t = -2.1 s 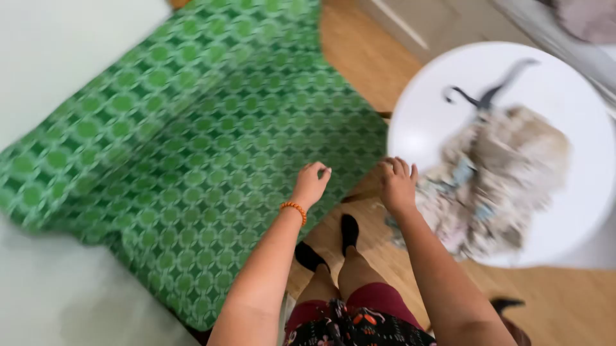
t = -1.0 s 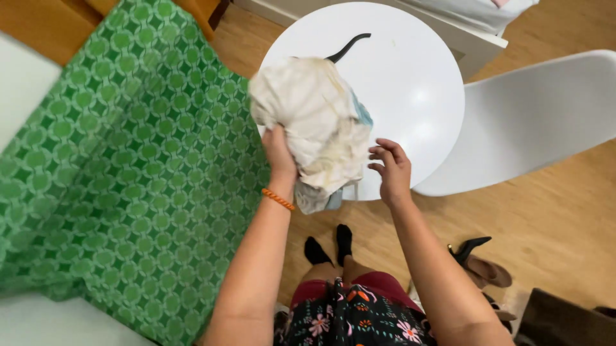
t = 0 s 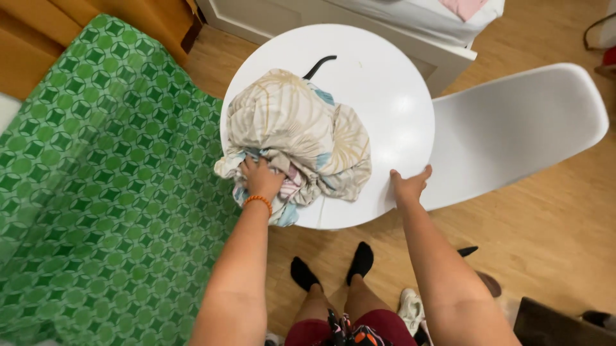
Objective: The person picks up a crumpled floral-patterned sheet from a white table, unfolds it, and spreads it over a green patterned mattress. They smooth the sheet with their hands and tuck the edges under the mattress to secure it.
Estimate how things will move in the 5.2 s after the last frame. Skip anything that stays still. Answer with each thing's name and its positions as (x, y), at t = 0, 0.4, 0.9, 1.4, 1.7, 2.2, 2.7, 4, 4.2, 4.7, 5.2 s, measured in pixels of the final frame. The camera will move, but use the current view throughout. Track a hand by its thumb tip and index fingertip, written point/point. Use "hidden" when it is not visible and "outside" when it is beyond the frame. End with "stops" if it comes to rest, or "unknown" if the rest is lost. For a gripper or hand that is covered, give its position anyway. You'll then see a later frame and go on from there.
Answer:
floral-patterned sheet: (294, 144) (282, 148) (339, 133) (364, 133) (349, 120) (370, 96) (303, 137) (154, 222) (140, 231) (87, 204) (90, 191)
round white table: (328, 127) (317, 133) (378, 126) (401, 129) (387, 98) (387, 98) (387, 98) (387, 98) (387, 98) (387, 98) hidden
black clothes hanger: (315, 69) (315, 69) (315, 69) (315, 69) (315, 69) (315, 69) (365, 141) (370, 92) (370, 92) (370, 92) hidden
left hand: (285, 175)/(264, 159) (259, 170)/(209, 174) (315, 158)/(269, 148) (324, 156)/(309, 147) (304, 141)/(309, 138) (283, 108)/(303, 109) (304, 133)/(311, 135) (112, 210)/(120, 203) (82, 219)/(100, 211) (71, 210)/(78, 206) (66, 198)/(62, 204)
right hand: (391, 174)/(428, 167) (402, 168)/(408, 172) (463, 179)/(465, 181) (461, 167)/(492, 154) (382, 143)/(397, 131) (343, 119)/(344, 113) (359, 150)/(361, 133) (175, 205)/(156, 180) (171, 205)/(162, 201) (126, 175)/(122, 174) (116, 157)/(108, 156)

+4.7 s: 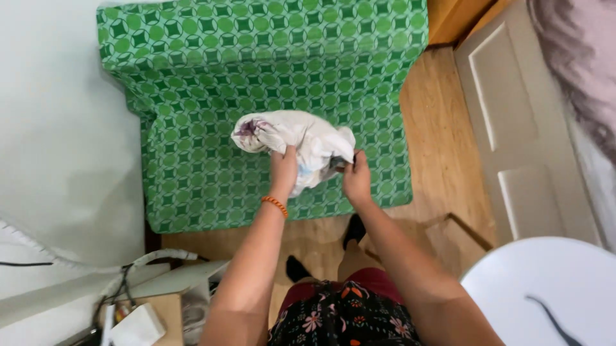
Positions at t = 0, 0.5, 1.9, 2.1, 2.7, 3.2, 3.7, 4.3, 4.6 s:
floral-patterned sheet: (300, 146) (307, 130) (331, 85) (334, 92) (338, 94) (335, 95) (325, 57) (253, 71) (232, 68)
green patterned folding mattress: (271, 106) (271, 106) (271, 106) (276, 108) (282, 110) (280, 108) (254, 77) stops
left hand: (291, 143)/(292, 138) (294, 124)/(283, 118) (350, 41)/(334, 54) (354, 40)/(334, 65) (343, 54)/(325, 70) (338, 70)/(324, 77) (335, 30)/(331, 42) (201, 62)/(202, 69) (196, 93)/(185, 100)
right hand: (347, 160)/(345, 156) (350, 128)/(346, 119) (412, 33)/(432, 26) (413, 10)/(413, 13) (408, 28)/(406, 25) (392, 27)/(391, 24) (342, 82)/(334, 67) (271, 48)/(270, 42) (255, 34)/(260, 28)

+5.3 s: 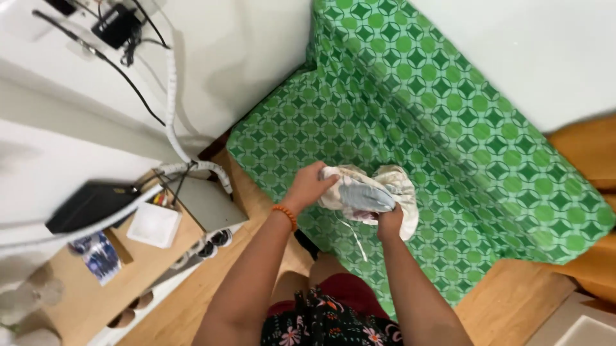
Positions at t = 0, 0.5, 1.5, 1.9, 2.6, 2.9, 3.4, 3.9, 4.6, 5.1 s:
floral-patterned sheet: (368, 195) (336, 174) (322, 161) (332, 144) (367, 168) (369, 172) (401, 207) (369, 154) (356, 139) (361, 171)
left hand: (338, 177)/(325, 174) (300, 136)/(298, 138) (303, 130)/(306, 128) (328, 88)/(353, 75) (388, 111)/(358, 70) (366, 87)/(355, 72) (379, 188)/(379, 135) (340, 35)/(359, 43) (266, 21)/(270, 15) (395, 186)/(402, 175)
right hand: (383, 202)/(384, 196) (353, 177)/(354, 171) (337, 192)/(343, 186) (388, 180)/(407, 175) (422, 218)/(437, 211) (429, 212)/(432, 203) (440, 202)/(435, 177) (442, 225)/(450, 217) (519, 229)/(524, 219) (430, 181)/(439, 156)

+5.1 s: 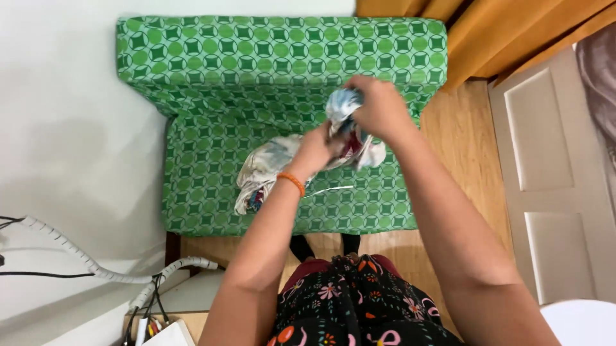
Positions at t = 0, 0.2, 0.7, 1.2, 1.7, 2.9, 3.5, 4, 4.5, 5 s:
floral-patterned sheet: (313, 154) (331, 134) (287, 122) (347, 121) (319, 143) (305, 142) (281, 182) (217, 159) (228, 164) (173, 165)
left hand: (345, 137)/(341, 124) (306, 109)/(313, 103) (214, 76)/(220, 68) (216, 125)/(219, 110) (281, 115)/(281, 112) (177, 160)/(183, 155) (241, 150)/(242, 148) (125, 198)/(113, 180) (132, 214)/(137, 215) (57, 214)/(73, 192)
right hand: (361, 107)/(346, 86) (399, 112)/(395, 93) (376, 152)/(375, 143) (538, 20)/(537, 23) (442, 115)/(433, 104) (441, 33)/(429, 38) (272, 164)/(266, 131) (231, 77)/(234, 80) (235, 83)/(241, 84) (173, 74)/(184, 75)

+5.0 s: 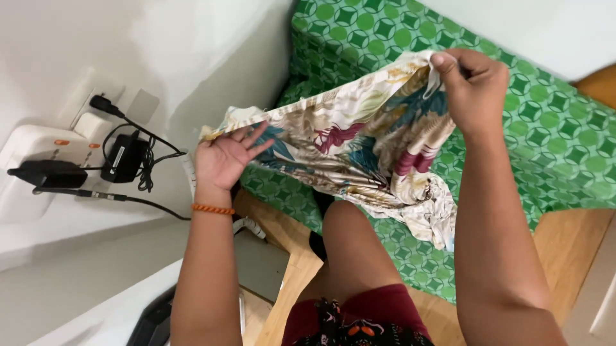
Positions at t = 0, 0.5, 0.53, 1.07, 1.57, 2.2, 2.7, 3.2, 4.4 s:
floral-patterned sheet: (358, 144) (350, 101) (349, 95) (359, 51) (350, 62) (327, 91) (343, 94) (368, 97) (398, 141)
left hand: (214, 124)/(239, 110) (240, 77)/(252, 70) (243, 73)/(255, 66) (273, 34)/(288, 35) (269, 47)/(281, 55) (194, 92)/(208, 75) (208, 112)/(221, 93) (232, 103)/(241, 95) (338, 133)/(341, 132)
right hand: (438, 55)/(441, 59) (410, 11)/(413, 20) (410, 5)/(413, 14) outside (371, 4)/outside (409, 64)/(399, 54) (438, 10)/outside (490, 4)/(492, 3) (457, 79)/(443, 82)

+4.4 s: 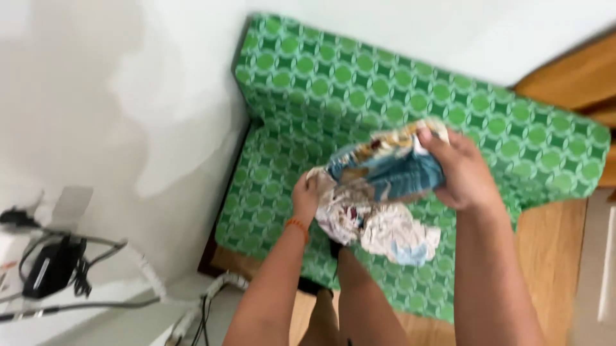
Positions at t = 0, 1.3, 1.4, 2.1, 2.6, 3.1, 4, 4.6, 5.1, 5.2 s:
floral-patterned sheet: (375, 187) (369, 162) (364, 158) (318, 152) (302, 159) (309, 177) (298, 138) (297, 105) (292, 96) (291, 96)
left hand: (313, 176)/(316, 173) (243, 173)/(241, 167) (226, 158)/(229, 154) (241, 130)/(246, 124) (219, 128)/(230, 129) (276, 175)/(265, 166) (248, 147)/(272, 150) (282, 92)/(274, 81) (255, 101)/(235, 102) (254, 120)/(237, 120)
right hand: (424, 133)/(410, 134) (610, 84)/(573, 78) (601, 78)/(560, 73) (470, 84)/(454, 89) (397, 95)/(392, 105) (367, 119)/(361, 129) (318, 64)/(314, 71) (297, 33)/(288, 32) (305, 23)/(298, 23) (310, 20)/(302, 20)

